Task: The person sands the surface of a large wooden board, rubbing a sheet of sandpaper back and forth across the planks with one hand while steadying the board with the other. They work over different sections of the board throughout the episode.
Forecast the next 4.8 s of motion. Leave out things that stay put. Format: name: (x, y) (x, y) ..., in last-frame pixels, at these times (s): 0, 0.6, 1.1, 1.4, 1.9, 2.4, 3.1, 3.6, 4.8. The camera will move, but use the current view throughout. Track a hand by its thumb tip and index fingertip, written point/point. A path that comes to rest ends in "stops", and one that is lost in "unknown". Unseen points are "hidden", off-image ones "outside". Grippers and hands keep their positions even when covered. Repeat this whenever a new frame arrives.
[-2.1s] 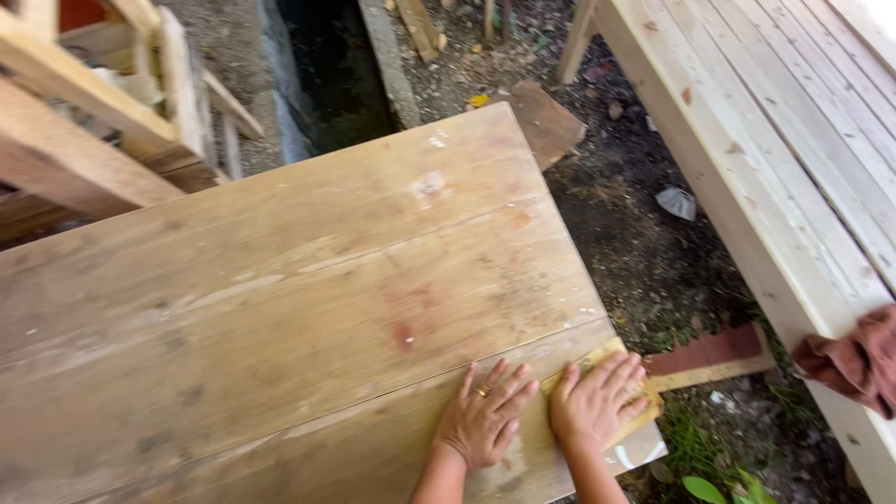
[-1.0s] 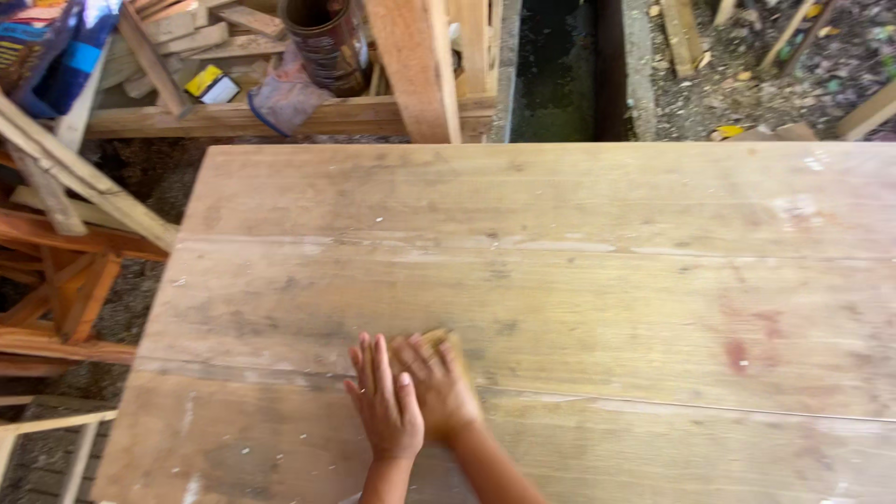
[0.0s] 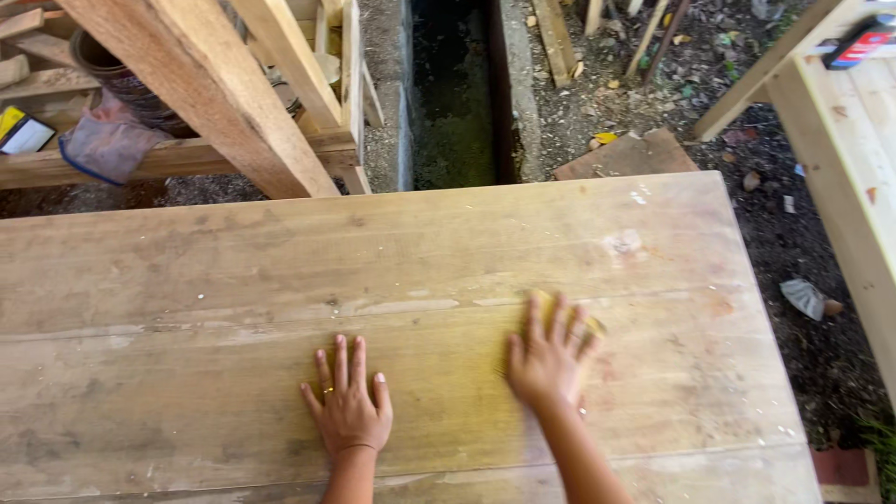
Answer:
yellow sandpaper sheet: (554, 340) (495, 422) (401, 225) (450, 367) (411, 239) (475, 387) (426, 292) (450, 407) (434, 385)
left hand: (378, 375)/(357, 336) (383, 377)/(365, 337) (384, 376)/(362, 337) (383, 372)/(362, 335) (384, 375)/(363, 334) (383, 374)/(363, 334) (388, 353)/(366, 315) (392, 338)/(365, 301) (151, 473)/(83, 445)
right hand: (513, 335)/(537, 295) (461, 436)/(460, 386) (368, 232)/(372, 194) (423, 394)/(417, 347) (386, 250)/(389, 214) (451, 401)/(469, 348) (405, 302)/(411, 257) (425, 410)/(432, 358) (221, 463)/(166, 417)

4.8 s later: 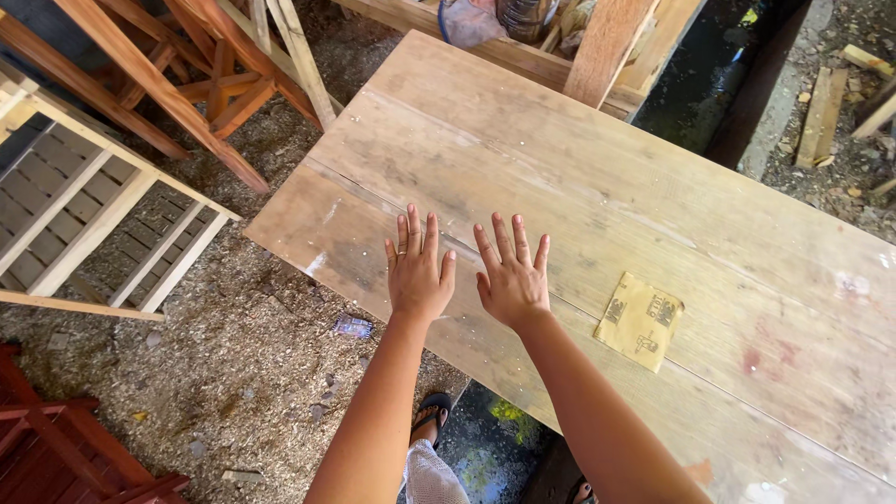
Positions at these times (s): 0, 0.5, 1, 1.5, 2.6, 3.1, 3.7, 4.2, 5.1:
yellow sandpaper sheet: (640, 321) (640, 321) (642, 334) (627, 278) (587, 272) (592, 194) (611, 246) (608, 253) (546, 138)
left hand: (452, 252)/(431, 212) (500, 262)/(482, 217) (545, 294)/(535, 251) (541, 277)/(533, 242) (537, 286)/(532, 249) (529, 284)/(532, 249) (529, 282)/(532, 249) (529, 278)/(531, 244) (527, 285)/(514, 246)
right hand: (482, 276)/(478, 226) (548, 292)/(555, 242) (613, 317)/(639, 284) (592, 282)/(607, 247) (554, 280)/(562, 245) (559, 201)/(571, 169) (578, 247)/(590, 218) (574, 259)/(587, 226) (514, 138)/(522, 106)

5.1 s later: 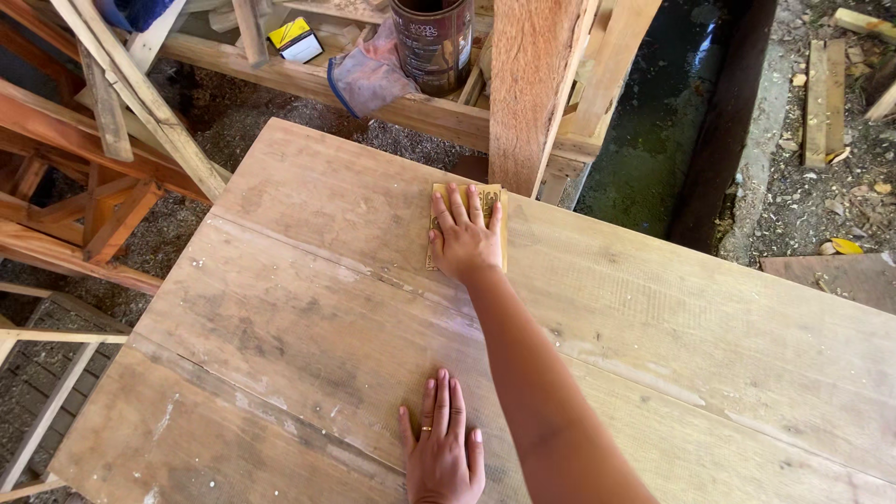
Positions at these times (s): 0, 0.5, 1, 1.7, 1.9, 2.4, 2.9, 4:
yellow sandpaper sheet: (466, 227) outside (580, 263) outside (672, 502) (693, 281) (669, 426) (705, 327)
left hand: (474, 429)/(449, 376) (474, 427)/(452, 376) (472, 429)/(451, 377) (521, 396)/(523, 347) (553, 389)/(541, 337) (549, 411)/(539, 359) (542, 410)/(535, 360) (539, 404)/(533, 353)
right hand: (428, 226)/(433, 182) outside/(540, 463) (543, 262)/(557, 219) outside (622, 486)/(651, 434) (652, 266)/(676, 232) (617, 419)/(649, 372) (664, 313)/(693, 276)

